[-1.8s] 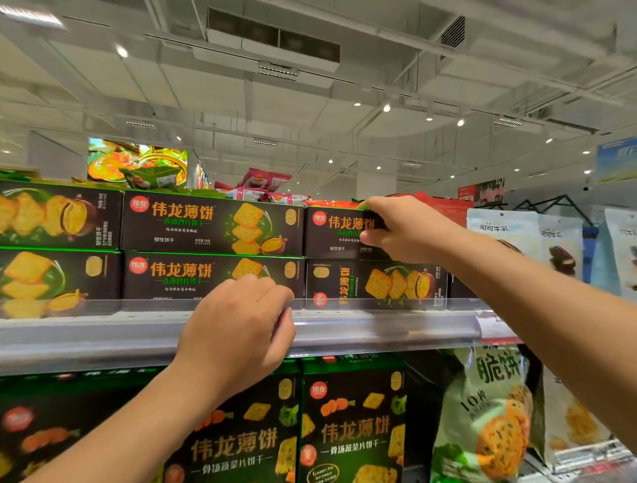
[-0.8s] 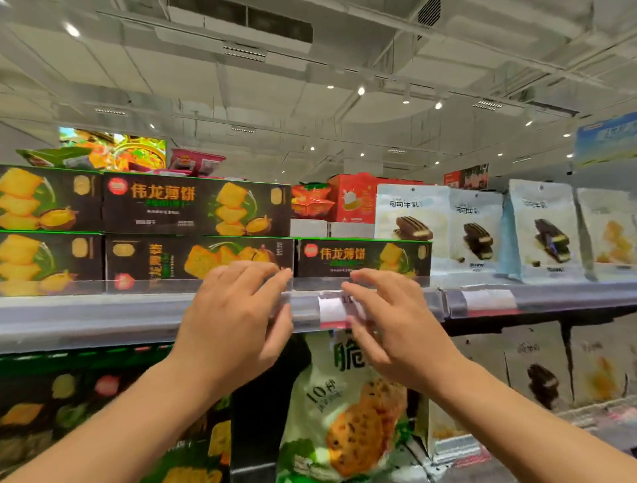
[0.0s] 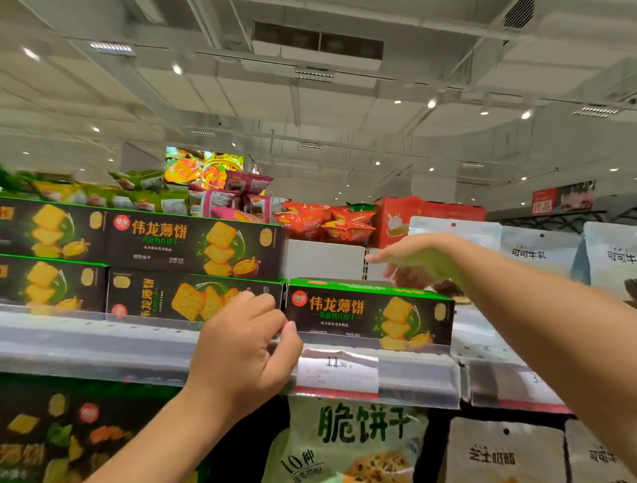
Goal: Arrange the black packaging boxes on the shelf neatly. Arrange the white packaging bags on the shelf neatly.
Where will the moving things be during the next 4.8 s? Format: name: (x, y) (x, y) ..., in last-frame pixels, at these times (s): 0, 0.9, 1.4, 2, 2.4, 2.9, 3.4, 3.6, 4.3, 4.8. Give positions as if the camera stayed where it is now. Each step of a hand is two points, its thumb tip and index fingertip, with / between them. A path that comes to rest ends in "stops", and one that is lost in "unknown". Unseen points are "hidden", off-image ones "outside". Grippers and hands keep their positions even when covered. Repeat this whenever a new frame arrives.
white cocoa milk snack bag: (455, 261) (367, 207) (364, 214) (354, 214) (352, 214) (430, 194) (507, 238) (495, 261) (499, 276) (499, 276)
left hand: (288, 317)/(267, 346) (287, 319)/(274, 339) (284, 317)/(270, 339) (283, 320)/(271, 340) (283, 321)/(270, 343) (285, 321)/(276, 337) (485, 250)/(457, 213) (481, 264)/(463, 250) (562, 390)/(544, 342) outside/(544, 436)
right hand: (364, 262)/(388, 281) (398, 234)/(404, 235) (404, 251)/(413, 247) (373, 257)/(374, 235) (373, 256)/(372, 233) (449, 240)/(448, 218) (550, 289)/(556, 247) (526, 302)/(528, 267) (584, 383)/(585, 326) (586, 429)/(590, 367)

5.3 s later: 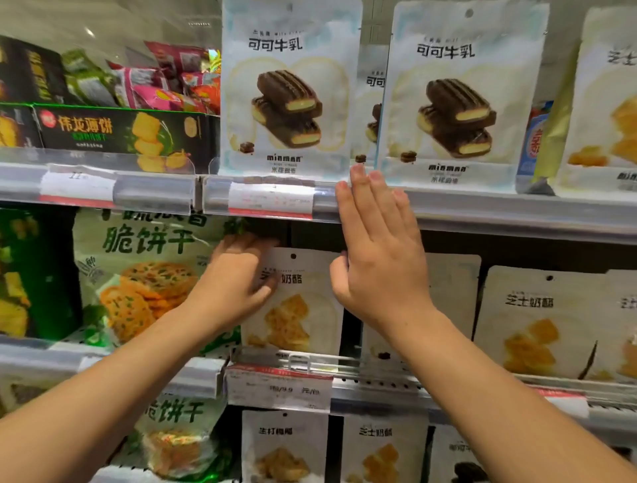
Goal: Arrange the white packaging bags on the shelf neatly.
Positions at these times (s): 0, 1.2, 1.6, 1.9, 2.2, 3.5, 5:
white cheese snack bag: (293, 304) (321, 319) outside outside hidden outside outside
left hand: (273, 278)/(273, 245) (302, 253)/(295, 243) (600, 384)/(603, 365) outside unknown
right hand: (349, 251)/(350, 180) (361, 269)/(361, 256) outside unknown

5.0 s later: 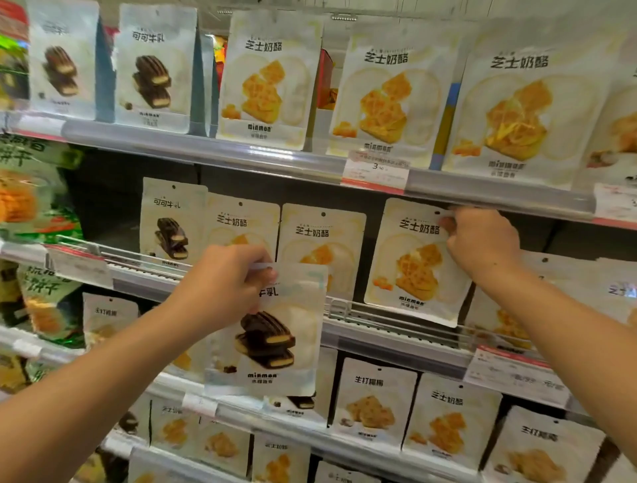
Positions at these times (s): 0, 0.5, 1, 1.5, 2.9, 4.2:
white cheese snack bag: (420, 262) (408, 269) (411, 278) hidden hidden hidden
white cocoa milk snack bag: (269, 332) (280, 329) (288, 332) (175, 350) (108, 201) (132, 215)
left hand: (275, 269)/(273, 278) (285, 272)/(283, 277) (295, 274)/(293, 280) (151, 279)/(148, 284) (87, 219)/(89, 215) (51, 271)/(63, 243)
right hand: (445, 218)/(448, 220) (423, 226)/(429, 218) (375, 235)/(376, 211) (180, 296)/(186, 292) (89, 174)/(97, 176) (99, 255)/(112, 244)

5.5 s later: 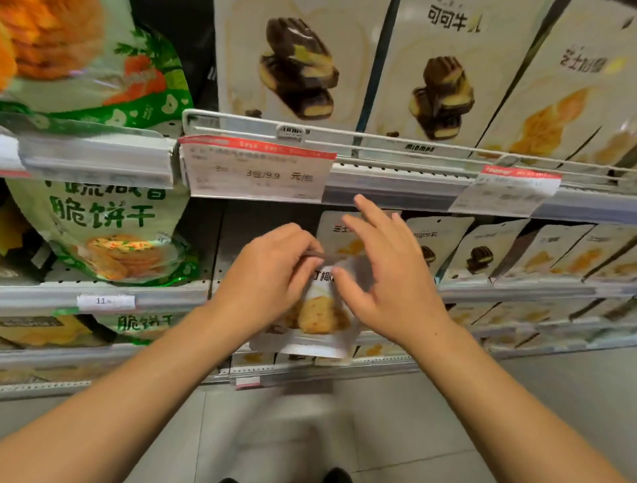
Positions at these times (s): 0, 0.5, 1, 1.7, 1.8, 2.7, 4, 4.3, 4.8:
white coconut biscuit bag: (316, 311) (567, 367) outside outside outside outside (576, 258) (591, 259) (594, 260)
white cheese snack bag: hidden (599, 253) (599, 253) (607, 255) (604, 254) (624, 289) (607, 322) (608, 321) (622, 386)
left hand: (314, 264)/(314, 260) (534, 313)/(533, 312) outside (626, 242)/(611, 226) (623, 239)/(607, 226) outside/(633, 264) (610, 304)/(608, 302) (610, 303)/(606, 302) (624, 368)/(616, 362)
right hand: (333, 269)/(339, 221) (624, 354)/(630, 368) outside outside outside outside (619, 240)/(619, 238) outside/(622, 237) (605, 352)/(612, 354)

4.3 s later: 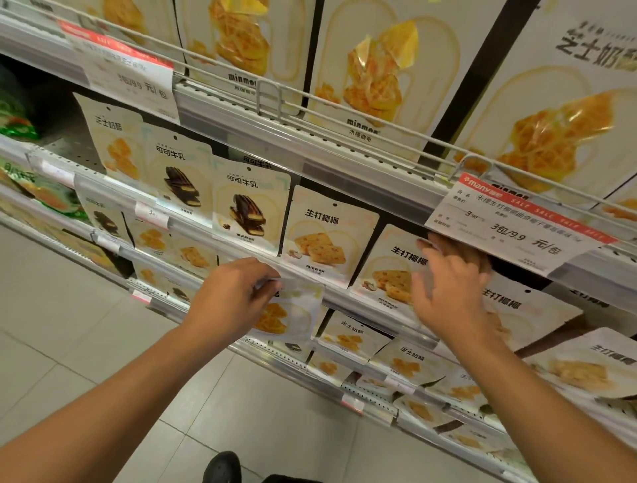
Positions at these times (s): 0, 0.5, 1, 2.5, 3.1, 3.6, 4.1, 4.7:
white cheese snack bag: (282, 312) (182, 357) (23, 273) (39, 121) (44, 120) (24, 103) hidden hidden
left hand: (279, 283)/(280, 282) (158, 316)/(162, 309) outside (41, 134)/(45, 141) (48, 145)/(45, 144) (61, 173)/(60, 179) (160, 340)/(152, 351) (454, 398)/(452, 410)
right hand: (415, 273)/(416, 245) (193, 310)/(203, 319) (48, 241)/(52, 246) (43, 99)/(50, 110) (45, 99)/(63, 106) (55, 159)/(52, 142) outside outside

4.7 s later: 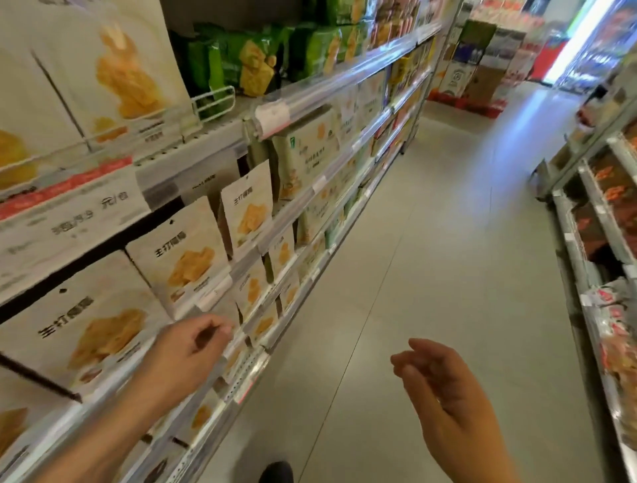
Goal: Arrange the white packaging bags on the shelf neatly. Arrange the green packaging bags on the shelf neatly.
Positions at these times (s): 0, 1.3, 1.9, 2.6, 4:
green cracker pack: (202, 70) (232, 38) (198, 65) (253, 30) (283, 22)
green cracker pack: (251, 63) (279, 32) (266, 45) (293, 51) (298, 55)
left hand: (230, 330)/(237, 336) (250, 51)/(224, 26) (201, 50)/(180, 33) (230, 37)/(249, 14) (300, 53)/(262, 17)
right hand: (406, 376)/(404, 349) (262, 40)/(238, 17) (260, 50)/(224, 19) (308, 41)/outside (322, 54)/(279, 19)

